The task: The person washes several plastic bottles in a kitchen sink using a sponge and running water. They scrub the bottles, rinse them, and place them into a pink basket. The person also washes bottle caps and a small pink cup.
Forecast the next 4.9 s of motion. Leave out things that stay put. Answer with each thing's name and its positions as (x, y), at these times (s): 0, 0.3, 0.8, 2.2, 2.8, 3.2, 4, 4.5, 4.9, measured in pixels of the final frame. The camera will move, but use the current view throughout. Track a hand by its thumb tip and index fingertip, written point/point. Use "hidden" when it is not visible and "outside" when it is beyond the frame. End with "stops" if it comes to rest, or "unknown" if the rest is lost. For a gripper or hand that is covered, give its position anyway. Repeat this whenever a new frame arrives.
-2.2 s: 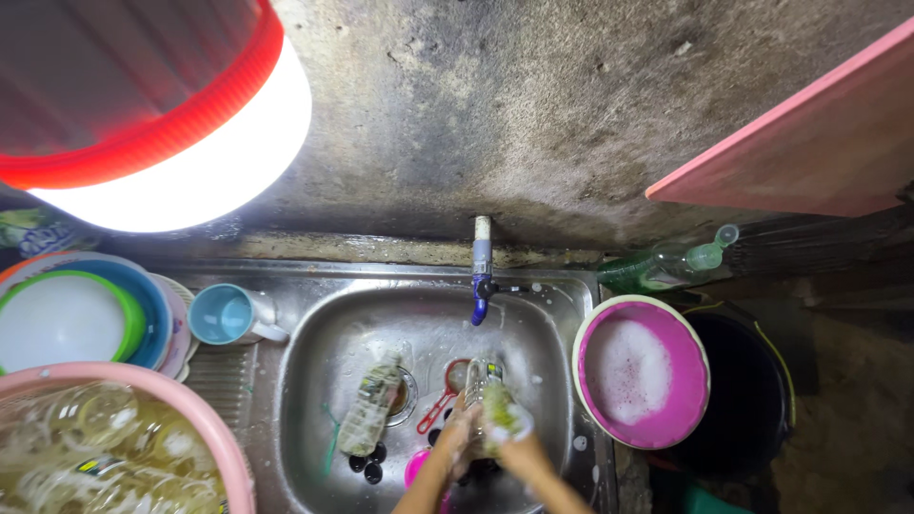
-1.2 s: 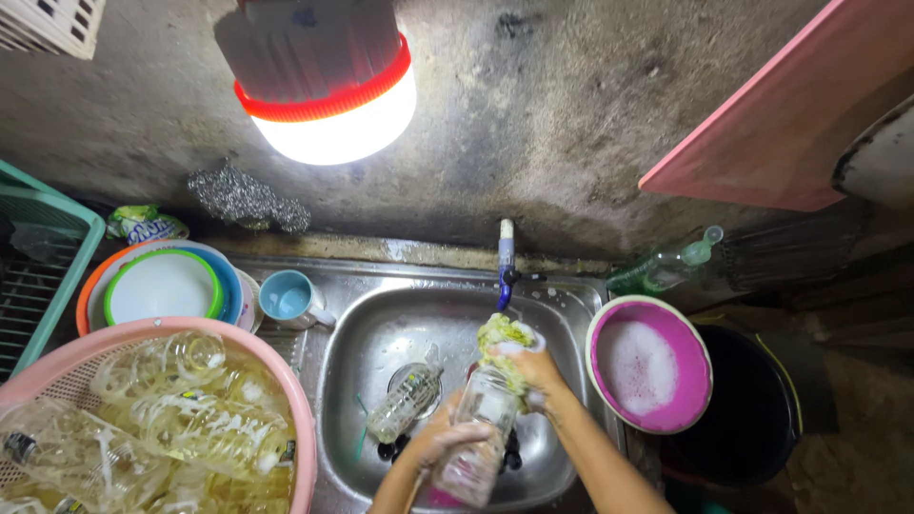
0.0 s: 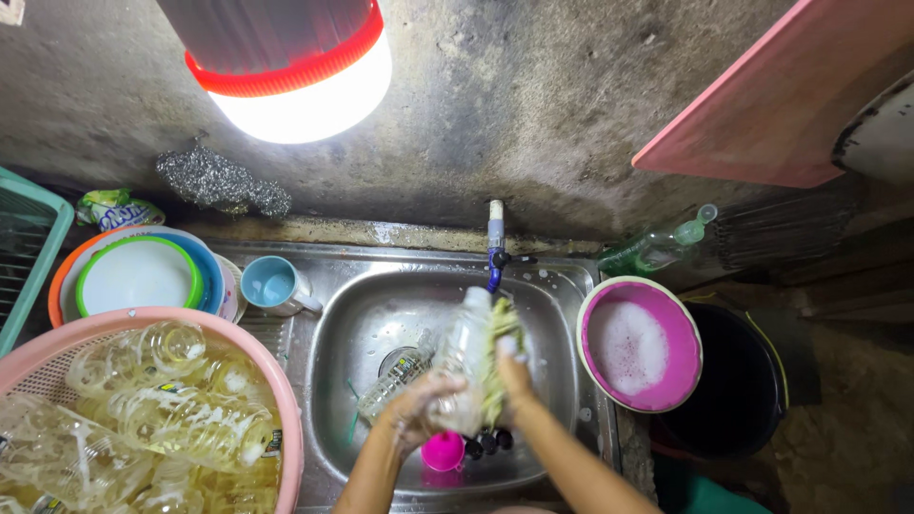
clear plastic bottle: (461, 364) (446, 372) (381, 365) (370, 346) stops
yellow-green sponge: (498, 357) (614, 326) (606, 334) (606, 338) (606, 338) (601, 332) (642, 341) (496, 326) (491, 330)
small red strainer: (468, 357) (468, 357) (468, 357) (458, 376) (492, 351) (487, 329) (481, 342) (481, 361) (475, 359)
left hand: (462, 384)/(468, 370) (454, 404)/(443, 375) (398, 394)/(358, 376) (442, 410)/(432, 386) (479, 374)/(475, 378) (476, 336)/(479, 342) (473, 349)/(479, 345) (487, 370)/(488, 357) (471, 368)/(472, 357)
right hand: (498, 339)/(483, 342) (603, 319)/(623, 307) (588, 334)/(595, 321) (469, 411)/(464, 376) (518, 359)/(516, 318) (596, 344)/(608, 322) (635, 341)/(631, 338) (482, 339)/(484, 327) (482, 320)/(482, 314)

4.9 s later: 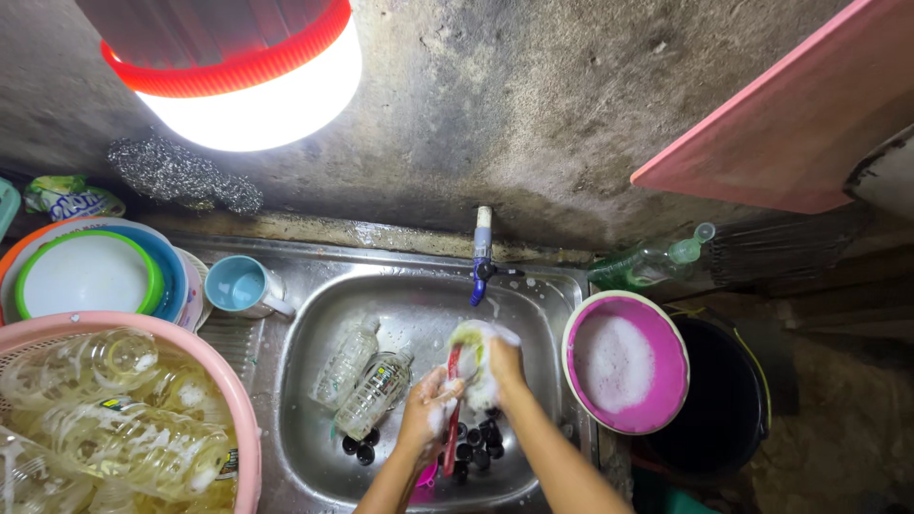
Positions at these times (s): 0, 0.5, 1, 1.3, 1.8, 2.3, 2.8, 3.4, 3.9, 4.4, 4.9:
yellow-green sponge: (476, 354) (520, 347) (457, 409) (465, 413) (438, 435) (465, 360) (446, 398) (473, 398) (442, 380) (469, 364) (466, 442)
small red strainer: (456, 385) (425, 394) (439, 421) (421, 426) (378, 434) (333, 443) stops
small pink funnel cup: (426, 474) (426, 474) (426, 474) (426, 474) (426, 474) (428, 400) (435, 380) (444, 377) (414, 365) (417, 380) (356, 298)
left hand: (453, 387)/(455, 375) (424, 381)/(428, 360) (446, 353)/(453, 371) (437, 356)/(427, 361) (365, 411)/(352, 385) (420, 375)/(442, 382) (413, 361)/(427, 361) (422, 369)/(425, 357) (418, 372)/(422, 365) (415, 384)/(417, 371) (398, 463)/(397, 457)
right hand: (467, 341)/(467, 334) (520, 319)/(506, 317) (455, 376)/(441, 376) (442, 400)/(442, 385) (424, 445)/(428, 446) (476, 341)/(465, 330) (454, 378)/(441, 381) (464, 368)/(453, 363) (429, 378)/(433, 364) (484, 350)/(472, 349) (461, 437)/(461, 424)

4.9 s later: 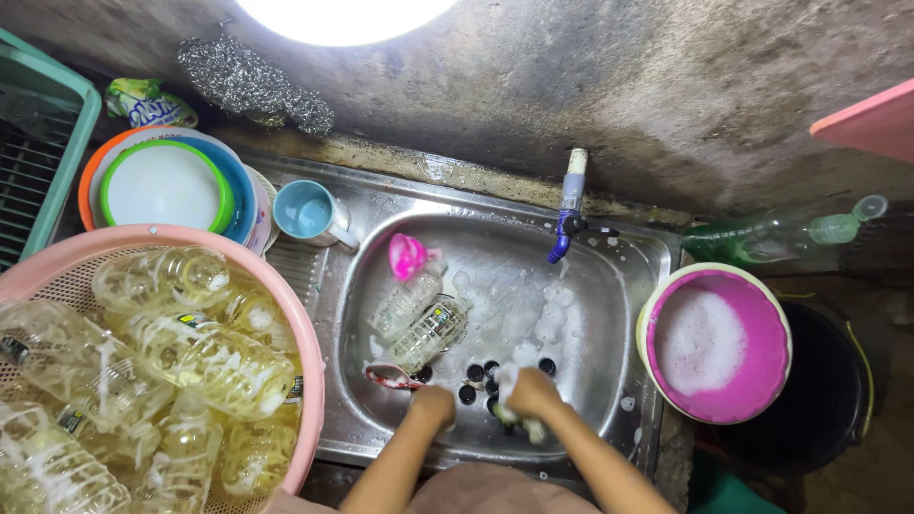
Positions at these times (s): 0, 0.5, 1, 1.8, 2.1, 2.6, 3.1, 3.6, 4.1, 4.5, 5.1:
yellow-green sponge: (516, 404) (519, 405) (512, 389) (525, 408) (515, 409) (501, 403) (530, 402) (531, 397) (542, 400) (531, 405) (565, 364)
small red strainer: (393, 378) (406, 336) (455, 363) (430, 361) stops
bunch of black bottle caps: (490, 384) (490, 384) (490, 384) (490, 384) (490, 384) (490, 384) (490, 384) (494, 380) (518, 401) (507, 396) (518, 382)
left hand: (443, 411)/(442, 404) (439, 390)/(426, 357) (464, 398)/(460, 378) (467, 404)/(465, 382) (490, 384)/(492, 377) (330, 253)/(335, 264) (454, 365)/(452, 366) (484, 363)/(488, 356) (516, 338)/(520, 336) (507, 337)/(513, 334) (521, 312)/(522, 314)
right hand: (511, 398)/(512, 385) (511, 402)/(507, 380) (510, 403)/(502, 392) (508, 413)/(498, 396) (501, 411)/(491, 390) (503, 393)/(498, 376) (534, 378)/(534, 382) (533, 368)/(533, 362) (533, 352)/(537, 343) (521, 369)/(529, 352) (570, 333)/(571, 323)

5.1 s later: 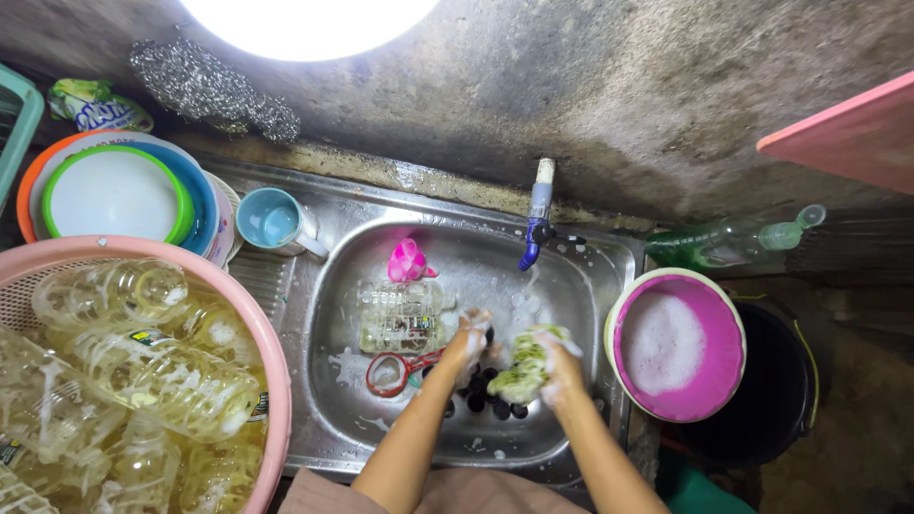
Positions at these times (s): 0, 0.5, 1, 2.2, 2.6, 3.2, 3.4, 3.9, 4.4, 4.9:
yellow-green sponge: (527, 366) (524, 398) (519, 400) (523, 352) (638, 377) (662, 318) stops
pink plastic basin: (677, 344) (677, 344) (677, 344) (677, 344) (679, 343) (570, 377) (528, 379) (637, 338) (663, 326) (663, 326)
pale yellow plastic basin: (673, 343) (673, 343) (673, 343) (673, 343) (672, 342) (557, 376) (513, 375) (470, 329) (443, 296) (484, 293)
left hand: (487, 317)/(488, 319) (436, 404)/(430, 390) (430, 391)/(433, 372) (458, 395)/(463, 379) (608, 337)/(599, 338) (499, 373)/(503, 362) (457, 374)/(456, 366) (415, 344)/(416, 332) (407, 326)/(398, 320) (454, 347)/(451, 338)
right hand: (535, 335)/(535, 325) (525, 368)/(521, 362) (521, 368)/(518, 366) (510, 348)/(516, 328) (642, 345)/(648, 342) (609, 338)/(624, 320) (583, 338)/(590, 326) (659, 382)/(664, 377) (527, 348)/(532, 331) (519, 342)/(529, 327)

